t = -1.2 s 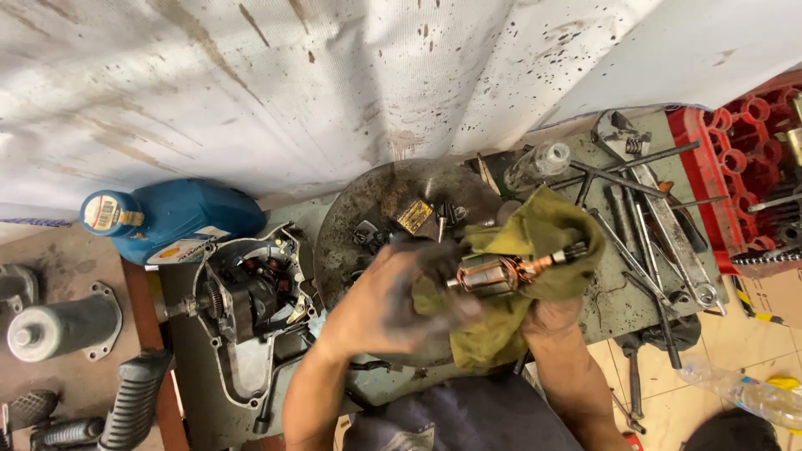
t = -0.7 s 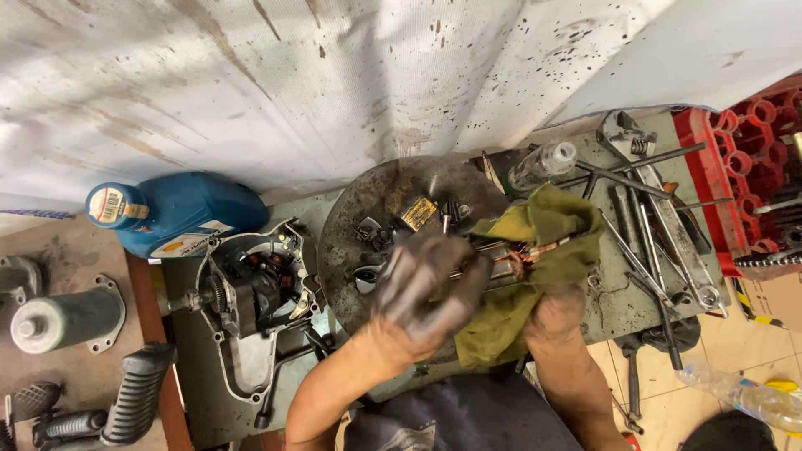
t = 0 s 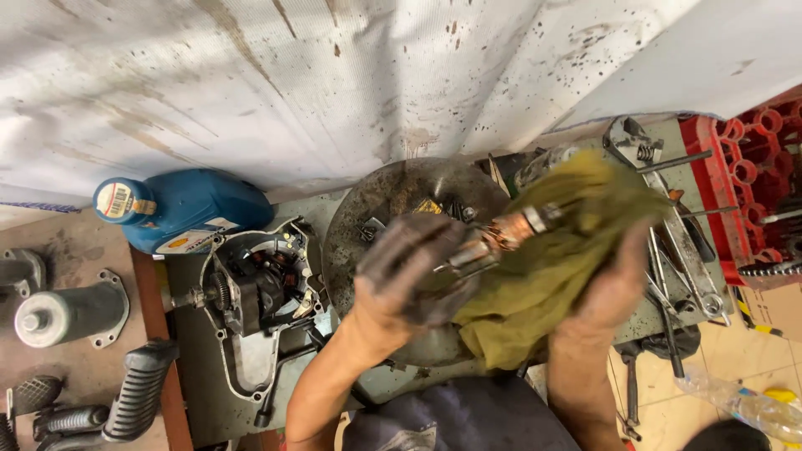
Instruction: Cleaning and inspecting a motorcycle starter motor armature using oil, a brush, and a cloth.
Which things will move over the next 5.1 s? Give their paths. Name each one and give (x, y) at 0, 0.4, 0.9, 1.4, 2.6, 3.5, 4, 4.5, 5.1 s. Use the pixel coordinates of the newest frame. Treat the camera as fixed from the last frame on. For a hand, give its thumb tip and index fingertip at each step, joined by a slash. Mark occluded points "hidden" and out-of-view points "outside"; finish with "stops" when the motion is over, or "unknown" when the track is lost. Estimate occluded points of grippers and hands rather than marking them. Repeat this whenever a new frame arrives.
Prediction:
copper-wound starter motor armature: (486, 247) (475, 270) (476, 250) (441, 241) (470, 284) (469, 280) (442, 269) (472, 273) (446, 241)
olive green cloth: (556, 261) (548, 265) (528, 271) (563, 271) (514, 289) (519, 283) (591, 284) (552, 303) (489, 280)
left hand: (476, 279)/(460, 231) (473, 309)/(423, 237) (469, 289)/(474, 240) (439, 280)/(429, 212) (469, 314)/(487, 255) (466, 305)/(481, 270) (434, 292)/(445, 234) (464, 287)/(470, 246) (438, 265)/(425, 224)
right hand: (639, 227)/(611, 179) (558, 280)/(582, 234) (549, 241)/(554, 222) (569, 272)/(627, 252) (524, 278)/(526, 261) (528, 278)/(534, 254) (647, 277)/(672, 227) (525, 282)/(557, 211) (452, 292)/(468, 266)

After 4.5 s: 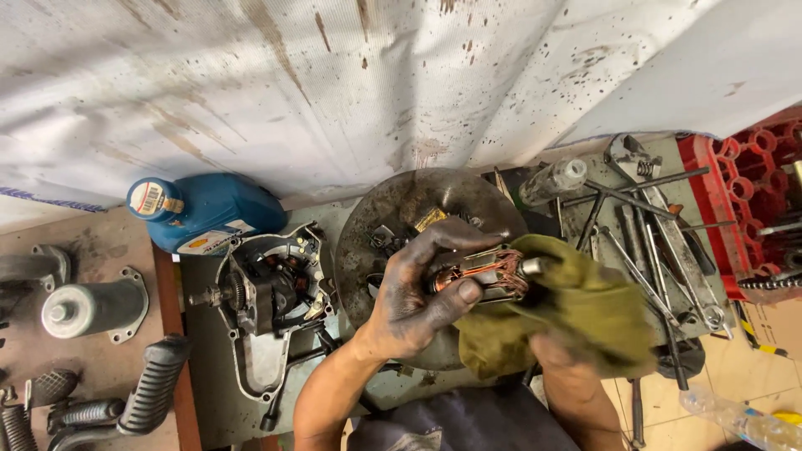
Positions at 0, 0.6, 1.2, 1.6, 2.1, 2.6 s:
copper-wound starter motor armature: (486, 276) (462, 245) (468, 263) (500, 276) (512, 270) (505, 268)
olive green cloth: (561, 307) (499, 286) (572, 279) (549, 266) (538, 255) (567, 277)
left hand: (478, 289)/(485, 250) (454, 267)/(442, 228) (434, 247)/(465, 227) (498, 310)/(497, 252) (484, 291)/(496, 263) (488, 297)/(476, 239)
right hand: (536, 285)/(566, 221) (463, 297)/(479, 272) (512, 301)/(561, 287) (525, 305)/(528, 266) (515, 303)/(525, 267) (609, 277)/(578, 197)

